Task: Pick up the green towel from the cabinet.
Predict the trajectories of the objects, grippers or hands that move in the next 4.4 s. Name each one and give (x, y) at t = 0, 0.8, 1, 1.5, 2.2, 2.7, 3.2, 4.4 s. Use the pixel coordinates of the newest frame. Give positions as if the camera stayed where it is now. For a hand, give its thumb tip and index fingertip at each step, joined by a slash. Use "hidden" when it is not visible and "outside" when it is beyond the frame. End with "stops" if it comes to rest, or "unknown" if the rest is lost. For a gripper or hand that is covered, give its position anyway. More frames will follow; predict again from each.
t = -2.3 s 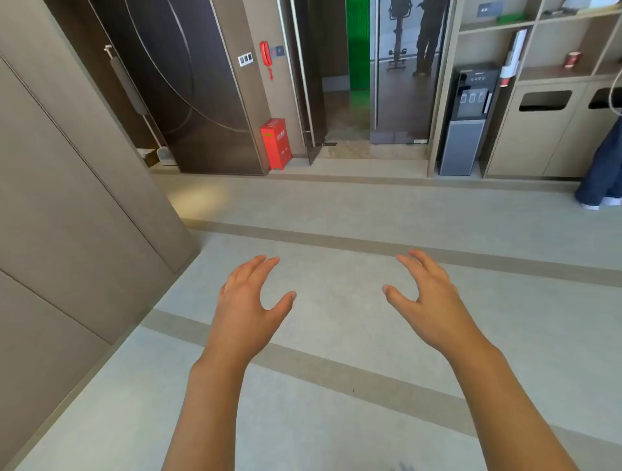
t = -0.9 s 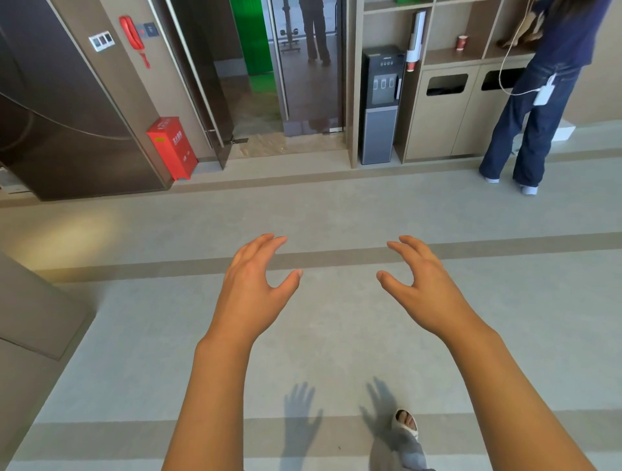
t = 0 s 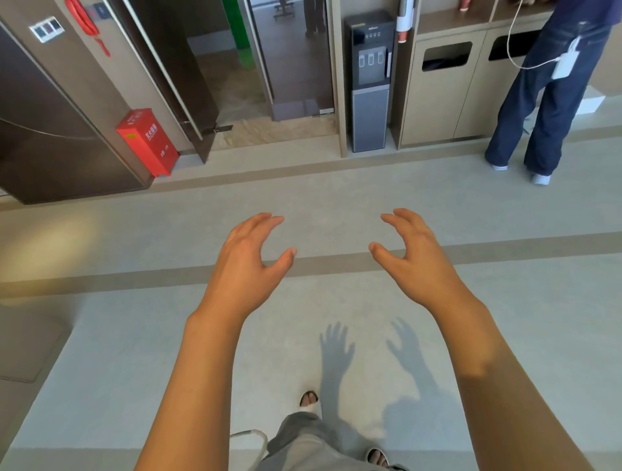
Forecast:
left hand: (290, 249)/(282, 217) (300, 140)/(297, 124) (304, 124)/(302, 109) (354, 77)/(349, 64) (377, 43)/(372, 33) (350, 20)/(347, 10) (328, 19)/(325, 13) outside
right hand: (374, 243)/(382, 215) (355, 143)/(368, 128) (358, 129)/(370, 115) (399, 83)/(409, 72) (416, 49)/(422, 40) (391, 25)/(398, 16) (368, 18)/(374, 10) outside

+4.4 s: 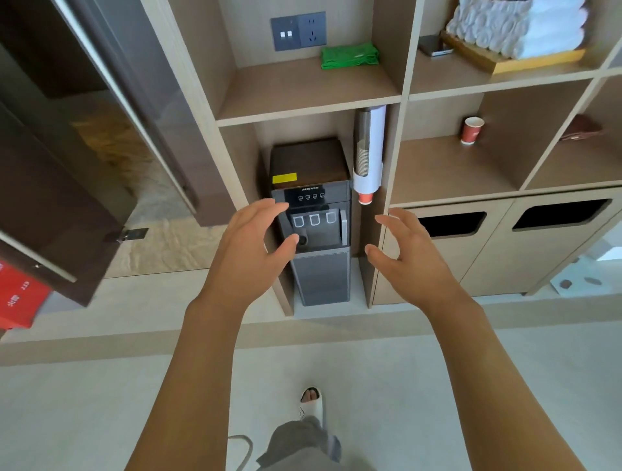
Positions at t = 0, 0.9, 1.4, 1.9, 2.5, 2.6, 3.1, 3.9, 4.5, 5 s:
green towel: (350, 56) (350, 56) (350, 56) (350, 56) (348, 55) (348, 56) (335, 66) (317, 102) (320, 109) (274, 120)
left hand: (292, 233)/(286, 203) (278, 112)/(278, 94) (283, 95)/(283, 78) (310, 62)/(308, 41) (334, 70)/(334, 51) (334, 69)/(333, 55) (324, 83)/(323, 69) (295, 94)/(299, 84) (302, 112)/(302, 100) (259, 124)/(249, 103)
right hand: (368, 243)/(378, 214) (327, 125)/(334, 106) (318, 95)/(321, 77) (323, 60)/(325, 43) (336, 66)/(344, 50) (333, 68)/(343, 53) (328, 77)/(330, 67) (304, 93)/(308, 82) (312, 115)/(307, 97) (272, 117)/(264, 106)

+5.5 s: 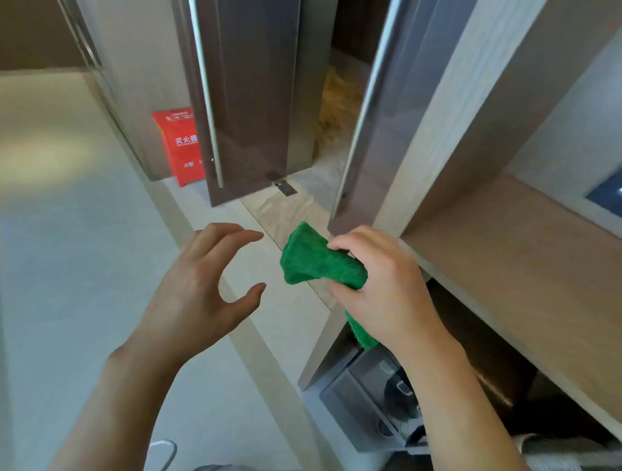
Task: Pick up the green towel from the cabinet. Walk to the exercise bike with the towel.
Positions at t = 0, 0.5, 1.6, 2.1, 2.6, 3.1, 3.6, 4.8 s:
green towel: (330, 267) (54, 251) outside outside hidden hidden hidden hidden
left hand: (262, 288)/(258, 238) outside outside outside unknown
right hand: (334, 278)/(333, 250) (93, 259)/(79, 233) outside outside unknown

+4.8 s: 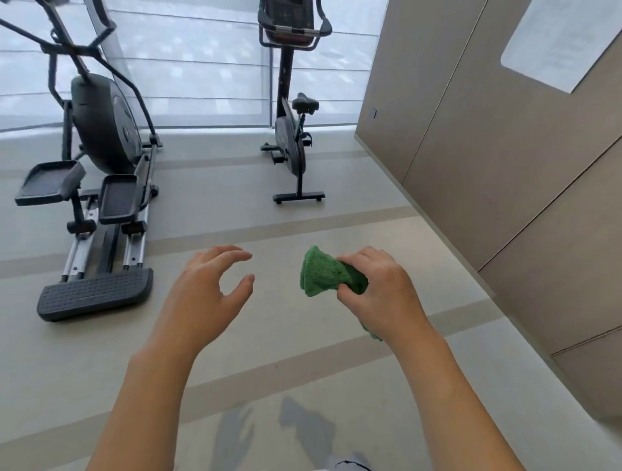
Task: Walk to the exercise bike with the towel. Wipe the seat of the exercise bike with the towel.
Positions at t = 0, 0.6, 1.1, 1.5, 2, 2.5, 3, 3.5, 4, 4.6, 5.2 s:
green towel: (332, 275) (308, 186) (315, 148) (298, 120) (268, 91) (273, 81) (300, 71) (300, 66) (290, 60) (290, 64) (303, 79)
left hand: (250, 276)/(251, 256) (255, 184)/(255, 173) (275, 143)/(276, 137) (264, 113)/(266, 108) (235, 87)/(239, 82) (244, 76)/(246, 73) (281, 68)/(283, 64) (297, 70)/(299, 61) (284, 61)/(286, 56) (283, 66)/(285, 61) (298, 80)/(299, 77)
right hand: (343, 285)/(335, 263) (316, 187)/(306, 175) (322, 149)/(313, 139) (305, 122)/(298, 111) (275, 94)/(271, 86) (279, 84)/(275, 76) (305, 74)/(302, 66) (305, 69)/(302, 62) (294, 65)/(293, 58) (294, 68)/(293, 63) (311, 83)/(308, 77)

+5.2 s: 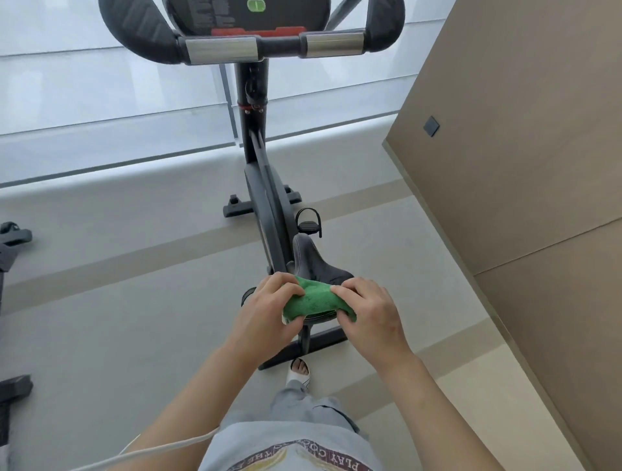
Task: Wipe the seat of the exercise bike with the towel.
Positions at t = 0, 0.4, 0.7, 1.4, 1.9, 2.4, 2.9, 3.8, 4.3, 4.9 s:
green towel: (318, 300) (323, 301) (321, 303) (322, 301) (312, 254) (330, 304) (307, 258) (311, 267) (306, 294) (330, 302)
left hand: (299, 319)/(301, 298) (308, 316)/(305, 297) (303, 318)/(303, 286) (300, 321)/(307, 288) (294, 293)/(295, 269) (288, 319)/(289, 293) (287, 320)/(290, 295) (277, 324)/(286, 302) (264, 311)/(272, 296) (265, 305)/(273, 291)
right hand: (346, 311)/(336, 288) (341, 317)/(327, 294) (327, 318)/(323, 291) (319, 320)/(319, 294) (310, 250)/(306, 240) (334, 304)/(327, 293) (312, 251)/(306, 242) (308, 261)/(304, 254) (288, 292)/(288, 283) (329, 298)/(324, 288)

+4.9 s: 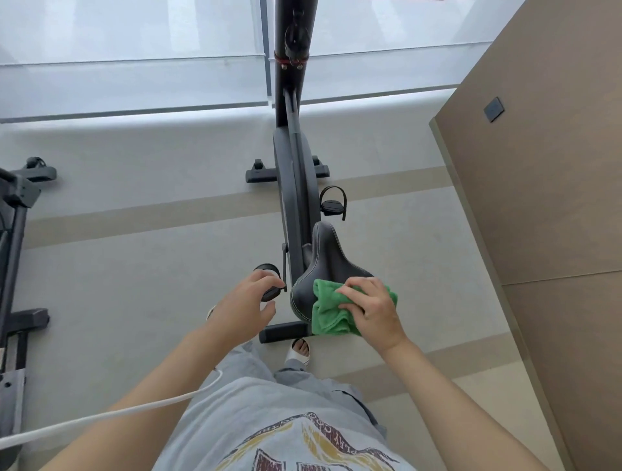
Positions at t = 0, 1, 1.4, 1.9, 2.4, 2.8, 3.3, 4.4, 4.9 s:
green towel: (345, 307) (349, 258) (321, 227) (339, 274) (322, 247) (329, 316) (338, 253) (349, 265) (344, 276)
left hand: (271, 300)/(283, 285) (302, 307)/(313, 281) (299, 302)/(313, 279) (304, 302)/(288, 295) (285, 297)/(278, 291) (283, 293)/(289, 285) (304, 314)/(310, 297) (307, 306)/(309, 296) (293, 314)/(282, 293)
right hand: (344, 301)/(340, 290) (340, 264)/(347, 245) (312, 226)/(314, 209) (325, 284)/(328, 262) (302, 253)/(307, 242) (318, 330)/(310, 313) (335, 245)/(339, 229) (342, 274)/(346, 252) (318, 283)/(318, 262)

